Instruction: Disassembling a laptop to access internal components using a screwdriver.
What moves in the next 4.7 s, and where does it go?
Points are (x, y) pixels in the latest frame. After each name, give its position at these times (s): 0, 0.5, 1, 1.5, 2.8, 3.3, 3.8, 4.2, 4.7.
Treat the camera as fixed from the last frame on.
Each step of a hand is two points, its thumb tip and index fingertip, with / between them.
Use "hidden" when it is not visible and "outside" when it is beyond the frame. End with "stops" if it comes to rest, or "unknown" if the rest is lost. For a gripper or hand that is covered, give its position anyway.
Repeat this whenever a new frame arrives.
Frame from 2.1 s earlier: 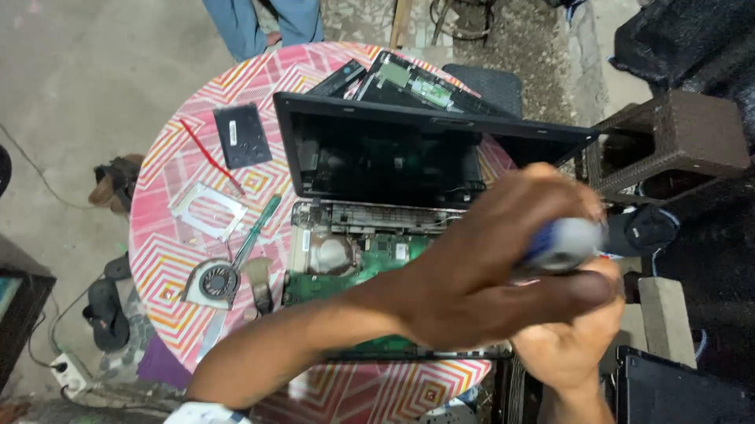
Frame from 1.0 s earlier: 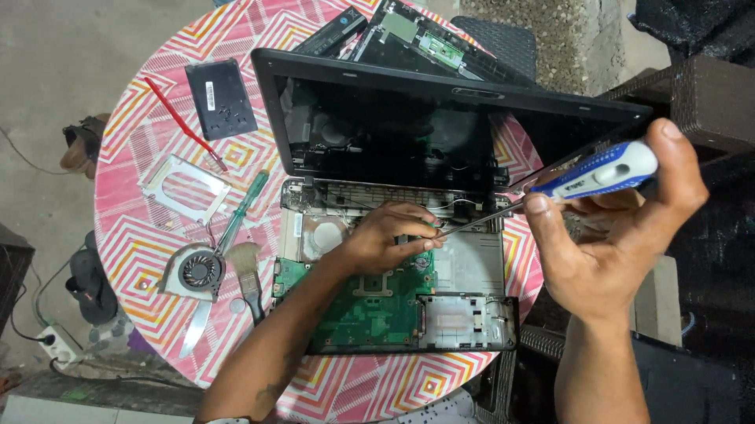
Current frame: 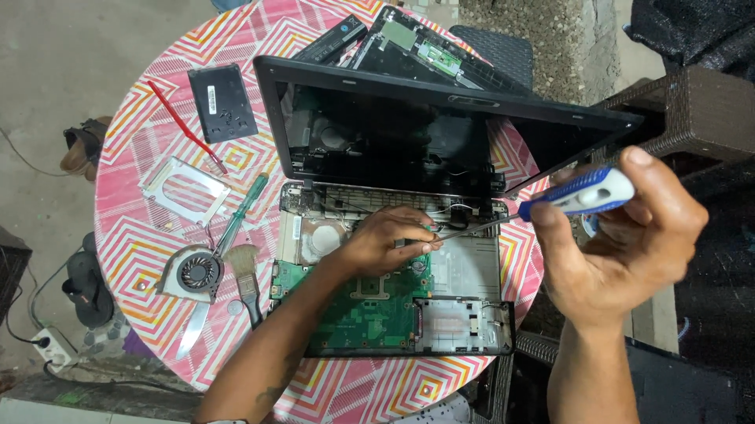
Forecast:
long screwdriver with blue and white handle: (533, 207) (530, 215) (541, 219) (518, 198) (533, 221) (519, 206) (514, 220) (582, 226) (593, 245)
left hand: (427, 246)/(437, 241) (425, 246)/(436, 240) (430, 250)/(432, 243) (430, 247)/(430, 233) (425, 249)/(422, 238) (419, 245)/(425, 236) (418, 251)/(411, 239) (396, 253)/(406, 240) (408, 254)/(398, 248)
right hand: (542, 204)/(633, 165) (576, 207)/(612, 167) (580, 235)/(606, 162) (454, 226)/(455, 226) (434, 236)/(427, 235) (428, 240)/(426, 238) (427, 241)/(422, 240) (458, 246)/(452, 240) (522, 254)/(512, 261)

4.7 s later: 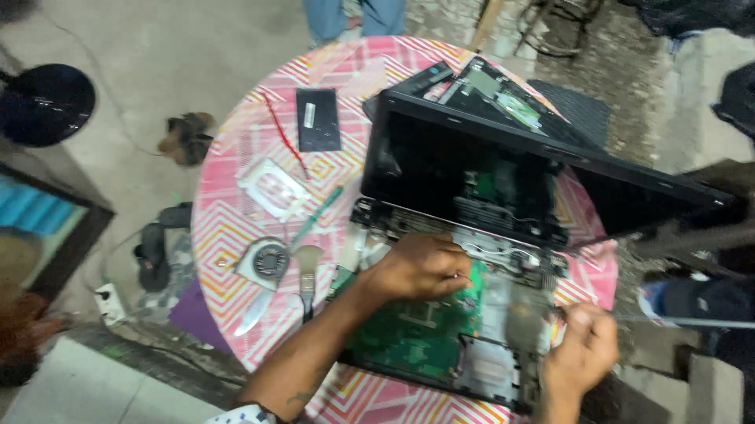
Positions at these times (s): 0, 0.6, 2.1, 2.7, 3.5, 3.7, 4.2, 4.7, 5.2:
long screwdriver with blue and white handle: (667, 319) (608, 291) (600, 294) (595, 301) (621, 309) (620, 310) (621, 312) (676, 355) (674, 382)
small wireless card with white label: (452, 272) (450, 269) (370, 262) (349, 249) (323, 231) stops
left hand: (469, 285)/(458, 277) (316, 130)/(311, 129) (383, 276)/(379, 248) (358, 238)/(360, 224) (396, 298)/(387, 286) (395, 303)/(377, 291) (393, 305)/(388, 283) (399, 297)/(389, 282) (399, 296)/(390, 282)
right hand: (584, 311)/(570, 316) (535, 331)/(520, 339) (532, 338)/(518, 349) (535, 335)/(523, 344) (546, 338)/(535, 347) (547, 338)/(536, 346) (545, 339)/(535, 350) (555, 351)/(546, 352) (542, 347)/(534, 343)

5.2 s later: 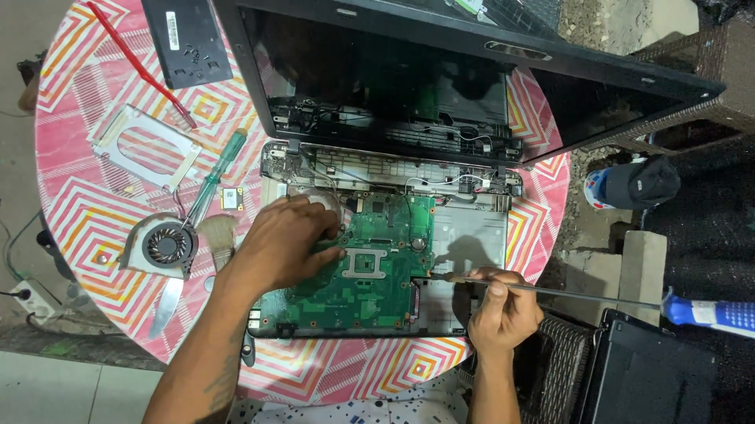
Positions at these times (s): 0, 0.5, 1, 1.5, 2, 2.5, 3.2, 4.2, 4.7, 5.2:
long screwdriver with blue and white handle: (631, 303) (629, 302) (623, 318) (625, 316) (618, 323) (626, 325) (627, 326) (612, 328) (634, 330) (664, 332)
left hand: (341, 256)/(328, 241) (342, 255)/(328, 238) (343, 256)/(327, 238) (342, 254)/(327, 238) (341, 254)/(328, 236) (342, 254)/(328, 237) (343, 254)/(325, 239) (373, 260)/(365, 240) (584, 295)/(613, 281) (629, 330)/(611, 320)
right hand: (499, 287)/(490, 281) (496, 285)/(488, 279) (490, 287)/(485, 282) (492, 288)/(488, 288) (488, 289)/(484, 291) (490, 289)/(485, 291) (492, 288)/(486, 290) (479, 287)/(474, 288) (466, 331)/(466, 329) (518, 305)/(530, 302)

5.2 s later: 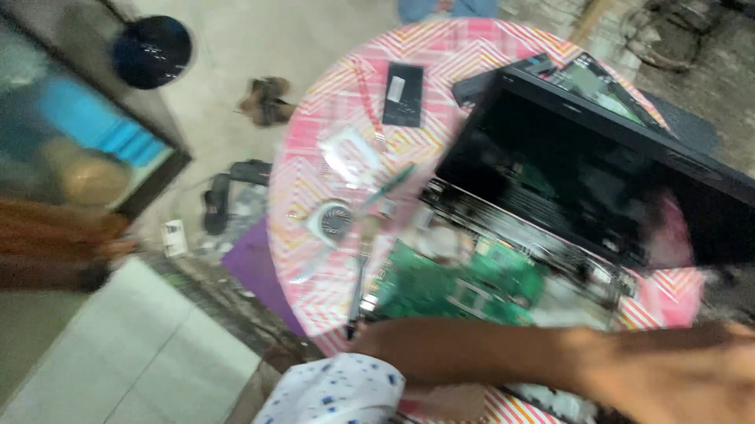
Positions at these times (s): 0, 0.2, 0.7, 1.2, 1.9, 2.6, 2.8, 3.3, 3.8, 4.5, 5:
long screwdriver with blue and white handle: outside outside (727, 395) (727, 405) (733, 405) (730, 409) (736, 413) outside outside (690, 405) (682, 409)
left hand: outside outside outside/(746, 384) outside (670, 395)/(667, 356) (660, 407)/(643, 350) (658, 375)/(634, 354) (594, 301)/(609, 320) (591, 355)/(593, 334) (350, 154)/(360, 155) (317, 125)/(313, 131)
right hand: (617, 381)/(631, 383) outside outside (710, 399)/(731, 392) (582, 363)/(586, 382) (574, 361)/(582, 361) (578, 366)/(581, 363) (633, 380)/(613, 374) outside/(726, 415) (654, 377)/(631, 370) (648, 378)/(627, 377)

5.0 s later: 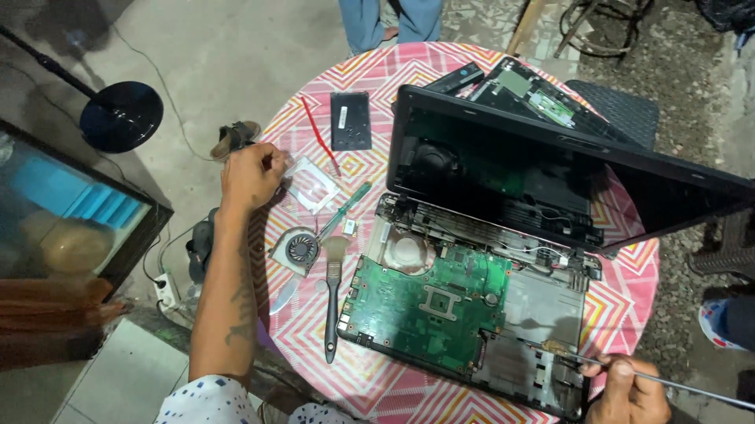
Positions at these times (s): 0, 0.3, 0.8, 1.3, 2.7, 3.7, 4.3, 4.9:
long screwdriver with blue and white handle: (661, 380) (653, 373) (673, 381) (744, 365) (687, 345) (687, 362) (629, 304) (668, 333)
left hand: (281, 162)/(277, 168) (287, 171)/(286, 174) (344, 127)/(341, 125) (470, 283)/(478, 279) (534, 321)/(540, 318) (522, 319)/(534, 323) (523, 317)/(514, 311) (530, 322)/(525, 307)
right hand: (623, 355)/(607, 358) (613, 348)/(596, 351) (610, 354)/(592, 356) (581, 330)/(568, 344) (663, 332)/(639, 308) outside (599, 353)/(603, 296) (558, 311)/(551, 308)

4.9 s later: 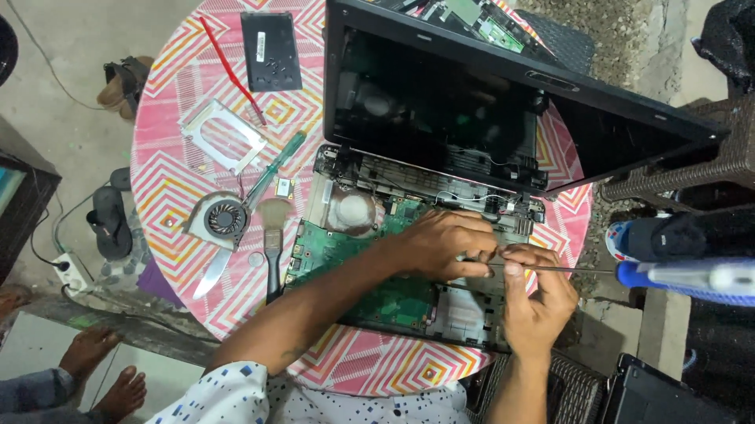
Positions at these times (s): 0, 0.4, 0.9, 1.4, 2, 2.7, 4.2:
long screwdriver with blue and white handle: (613, 272) (598, 267) (608, 267) (678, 298) (622, 304) (651, 308) (595, 323)
left hand: (484, 271)/(479, 257) (480, 272)/(488, 259) (478, 277)/(471, 259) (462, 272)/(470, 260) (370, 192)/(370, 207) (244, 63)/(240, 71) (448, 309)/(464, 302)
right hand: (514, 262)/(507, 258) (505, 262)/(503, 261) (501, 267)/(498, 259) (563, 283)/(548, 276) (594, 293)/(575, 290) (548, 297)/(538, 287) (641, 348)/outside

